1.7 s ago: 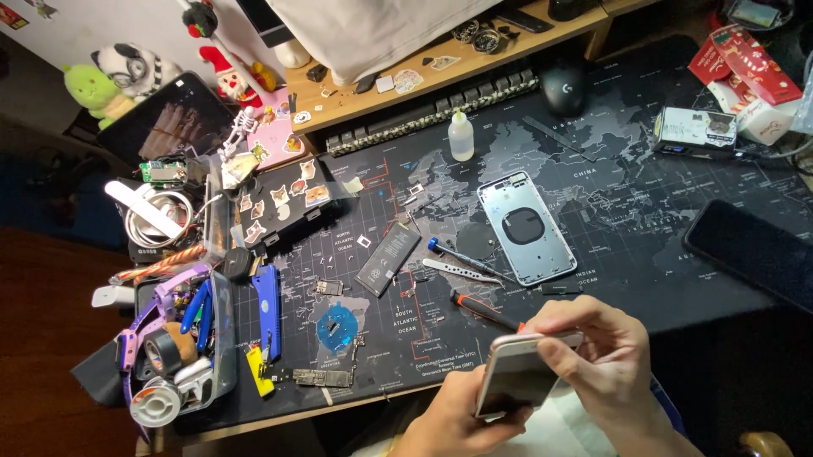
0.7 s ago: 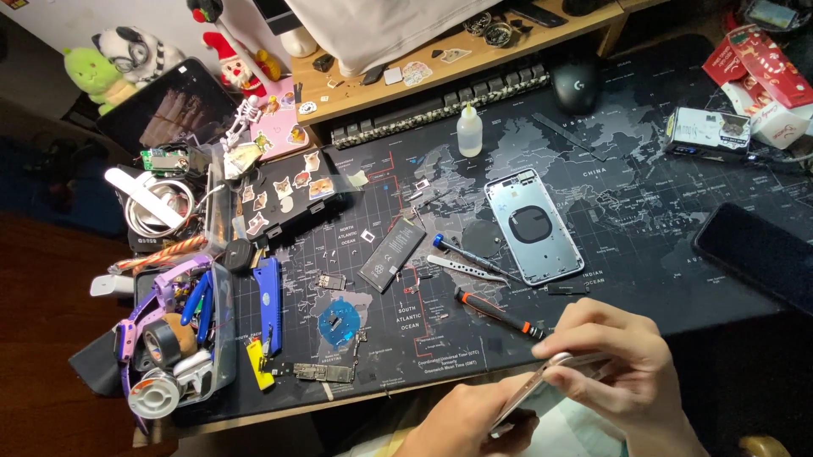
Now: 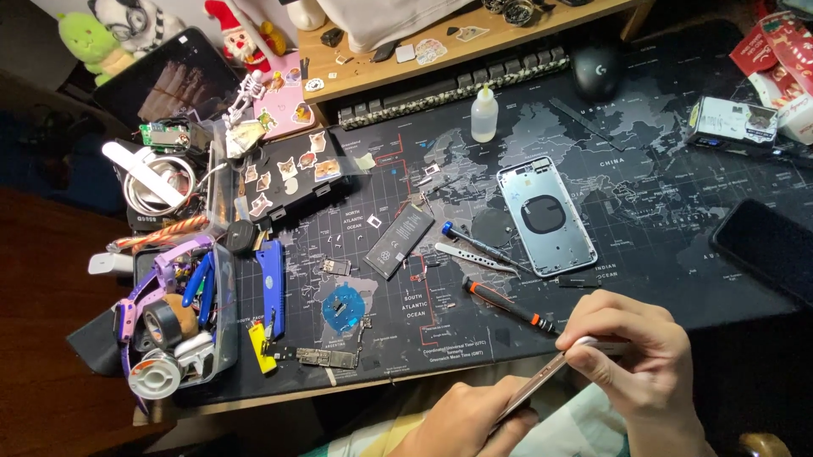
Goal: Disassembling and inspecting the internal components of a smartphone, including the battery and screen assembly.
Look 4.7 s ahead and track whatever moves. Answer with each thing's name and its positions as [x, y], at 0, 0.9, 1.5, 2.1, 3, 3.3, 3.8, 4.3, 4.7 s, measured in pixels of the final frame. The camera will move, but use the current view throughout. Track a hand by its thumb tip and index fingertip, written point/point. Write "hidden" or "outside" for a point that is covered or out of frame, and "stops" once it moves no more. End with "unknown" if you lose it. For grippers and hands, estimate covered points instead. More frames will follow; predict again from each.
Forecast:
white-bezel phone screen assembly: [546, 381] [558, 381] [524, 394] [529, 389] [532, 374] [541, 364] [552, 333] [554, 345] [556, 342]
rose-gold phone housing: [542, 377] [554, 377] [521, 390] [525, 384] [527, 364] [537, 358] [551, 333] [553, 345] [555, 341]
left hand: [525, 418]/[547, 394] [513, 411]/[524, 406] [515, 427]/[502, 425] [513, 424]/[501, 427] [512, 419]/[521, 389] [504, 404]/[508, 394] [507, 404]/[513, 413] [502, 412]/[498, 443] [494, 401]/[488, 437]
right hand: [572, 349]/[563, 347] [572, 366]/[560, 360] [568, 373]/[546, 365] [562, 357]/[564, 345] [569, 325]/[574, 303] [574, 299]/[579, 281] [598, 273]/[594, 263] [601, 279]/[599, 269] [612, 283]/[608, 274]

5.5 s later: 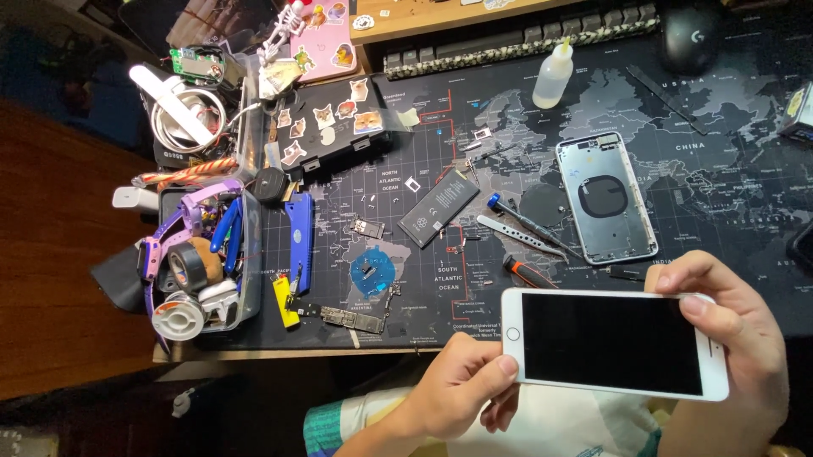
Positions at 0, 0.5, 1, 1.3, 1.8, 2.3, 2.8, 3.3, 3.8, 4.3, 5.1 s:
white-bezel phone screen assembly: [612, 343] [601, 339] [600, 338] [598, 337] [595, 337] [513, 406] [539, 389] [538, 391] [547, 394] [536, 387] [522, 382]
rose-gold phone housing: [612, 343] [601, 339] [599, 338] [597, 337] [593, 336] [513, 401] [541, 373] [542, 376] [551, 385] [541, 373] [522, 379]
left hand: [518, 363]/[494, 408] [527, 387]/[508, 427] [534, 403]/[518, 418] [533, 400]/[518, 430] [520, 394]/[501, 421] [479, 363]/[473, 382] [504, 358]/[506, 369] [503, 362]/[508, 374] [515, 381]/[522, 383] [500, 374]/[525, 367] [526, 347]/[544, 309]
right hand: [690, 302]/[665, 293] [662, 285]/[644, 272] [656, 284]/[640, 271] [657, 283]/[640, 270] [657, 290]/[639, 269] [550, 387]/[529, 340] [553, 370]/[557, 368] [551, 375]/[550, 371] [559, 400]/[552, 378] [559, 375]/[550, 358] [538, 343]/[564, 310]

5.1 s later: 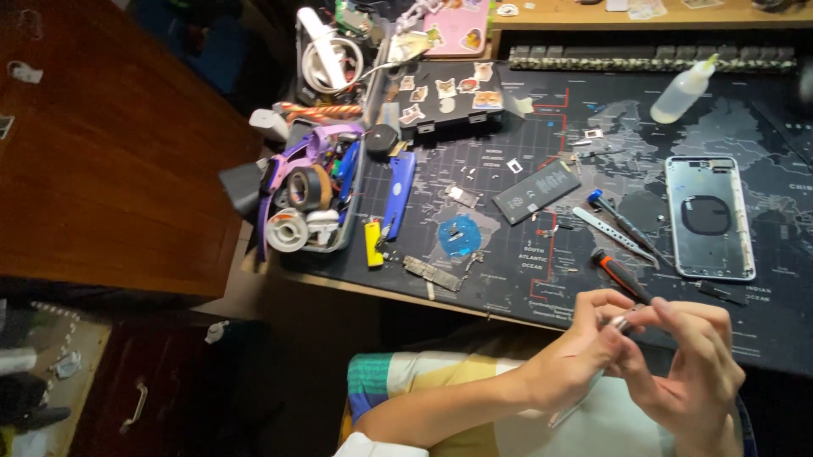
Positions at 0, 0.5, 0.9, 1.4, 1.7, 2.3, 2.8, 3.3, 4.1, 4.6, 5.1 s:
white-bezel phone screen assembly: [597, 366] [619, 368] [643, 394] [646, 432] [645, 436] [650, 443] [625, 440] [631, 403] stops
rose-gold phone housing: [597, 363] [619, 364] [643, 390] [648, 426] [647, 430] [650, 437] [623, 434] [633, 398] [650, 398] stops
flat black pry tool: [800, 124] [800, 124] [800, 124] [800, 124] [800, 124] [800, 124] [800, 124] [800, 124] [800, 124] [793, 135] outside
left hand: [615, 330]/[626, 308] [626, 363]/[645, 329] [650, 394]/[668, 360] [661, 431]/[670, 398] [667, 442]/[664, 400] [670, 436]/[667, 395] [624, 413]/[671, 372] [624, 371]/[644, 358] [661, 422]/[630, 371] [652, 413]/[640, 373] [661, 410]/[639, 376]
right hand: [621, 334]/[662, 304] [636, 357]/[666, 305] [685, 377]/[681, 329] [716, 396]/[684, 357] [714, 411]/[693, 370] [737, 426]/[701, 378] [739, 304]/[745, 289] [706, 295]/[713, 292] [803, 145]/outside [800, 149]/[794, 143] [764, 452]/[798, 451]

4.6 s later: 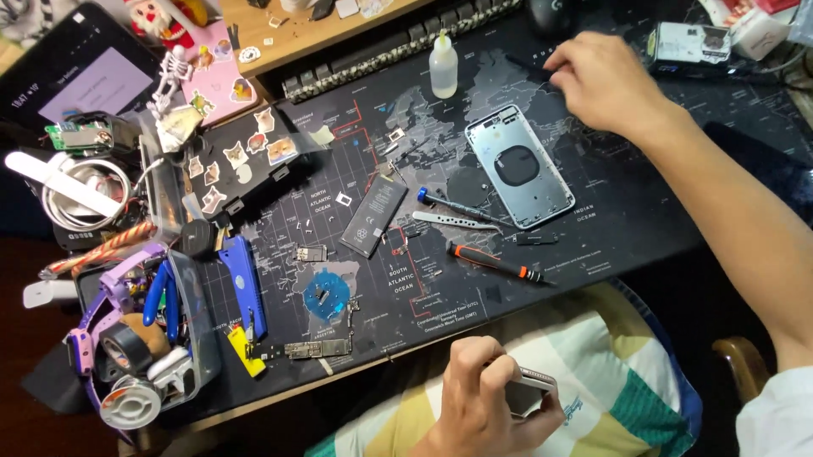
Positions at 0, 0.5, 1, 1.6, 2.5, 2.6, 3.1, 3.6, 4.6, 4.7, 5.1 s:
white-bezel phone screen assembly: [525, 397] [527, 394] [531, 397] [529, 392] [522, 390] [521, 391] [515, 392] [516, 388] [428, 386] [427, 361] [453, 344]
rose-gold phone housing: [532, 385] [534, 382] [537, 384] [535, 378] [526, 370] [524, 367] [517, 361] [518, 372] [431, 400] [430, 373] [456, 352]
flat black pry tool: [540, 71] [665, 384] [615, 406] [616, 346] [609, 362] [601, 349] [604, 348] [619, 276] [641, 172] stops
left hand: [546, 388]/[514, 367] [551, 382]/[516, 368] [554, 386]/[519, 376] [552, 379]/[517, 371] [542, 376]/[508, 362] [544, 375]/[505, 364] [535, 384]/[498, 364] [540, 389]/[500, 367] [462, 365]/[436, 326] [466, 353]/[454, 299] [470, 356]/[495, 299]
right hand: [556, 73]/[551, 69] [629, 387]/[649, 374] [604, 403]/[625, 397] [587, 363]/[579, 359] [575, 370]/[572, 367] [573, 362]/[567, 360] [581, 356]/[573, 352] [648, 182]/[653, 188] unknown

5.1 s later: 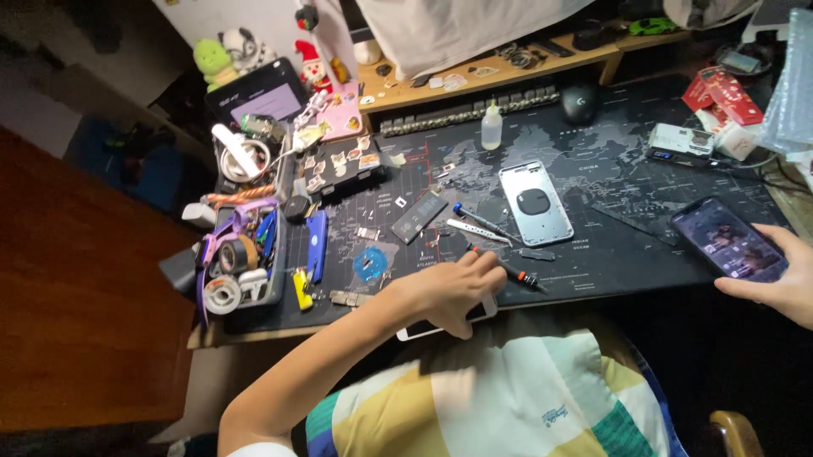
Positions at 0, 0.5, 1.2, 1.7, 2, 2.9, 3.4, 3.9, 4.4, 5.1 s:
white-bezel phone screen assembly: [451, 317] [463, 307] [450, 290] [449, 281] [443, 274] [484, 207] [571, 259] [583, 266] [584, 267] [587, 261]
rose-gold phone housing: [451, 320] [465, 308] [455, 292] [454, 289] [445, 289] [438, 282] stops
black smartphone in dark case: [728, 241] [790, 269] [780, 309] [795, 329] outside outside outside outside outside outside
left hand: [462, 330]/[491, 289] [471, 318]/[506, 290] [486, 304]/[505, 288] [481, 305]/[515, 262] [475, 311]/[509, 254] [574, 283]/[569, 193] [649, 316]/[622, 264] [659, 318]/[632, 281] [640, 321]/[628, 293] [631, 318]/[627, 276]
right hand: [717, 285]/[748, 228] outside/[797, 253] [741, 360]/[801, 300] [781, 368]/outside [808, 384]/outside outside outside outside outside outside

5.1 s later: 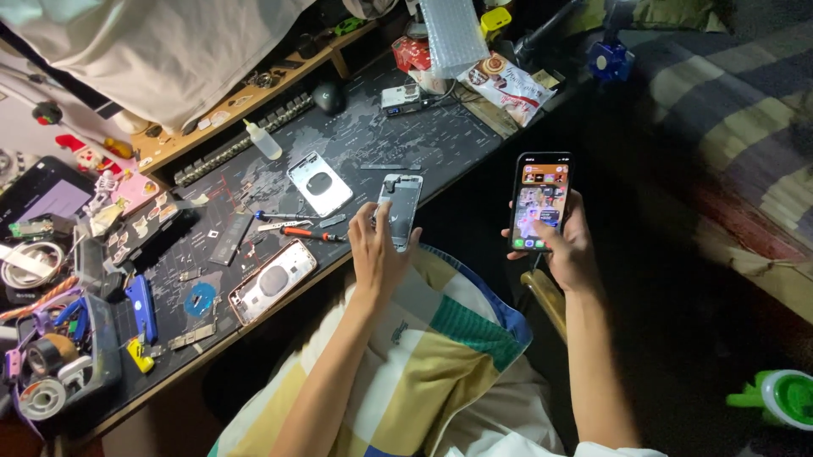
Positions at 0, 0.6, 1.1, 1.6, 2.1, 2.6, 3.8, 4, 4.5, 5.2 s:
black smartphone in dark case: [540, 203] [542, 202] [517, 216] [518, 230] [520, 242] [523, 239] [536, 240] [537, 240] [529, 242] [528, 242]
left hand: [416, 232]/[389, 202] [407, 247]/[360, 205] [433, 241]/[394, 197] [498, 181]/[523, 168] [500, 204]/[515, 199] [519, 206]/[527, 207] [522, 266]/[530, 220] [521, 263]/[529, 221] [513, 224]/[527, 212] [520, 232]/[527, 215]
right hand: [538, 220]/[553, 191] [546, 214]/[547, 189] [540, 231]/[530, 208] [529, 250]/[533, 214] [537, 260]/[523, 229] [539, 262]/[524, 228] [545, 270]/[545, 231] [546, 269]/[543, 228] [542, 273]/[534, 229] [542, 273]/[531, 231]

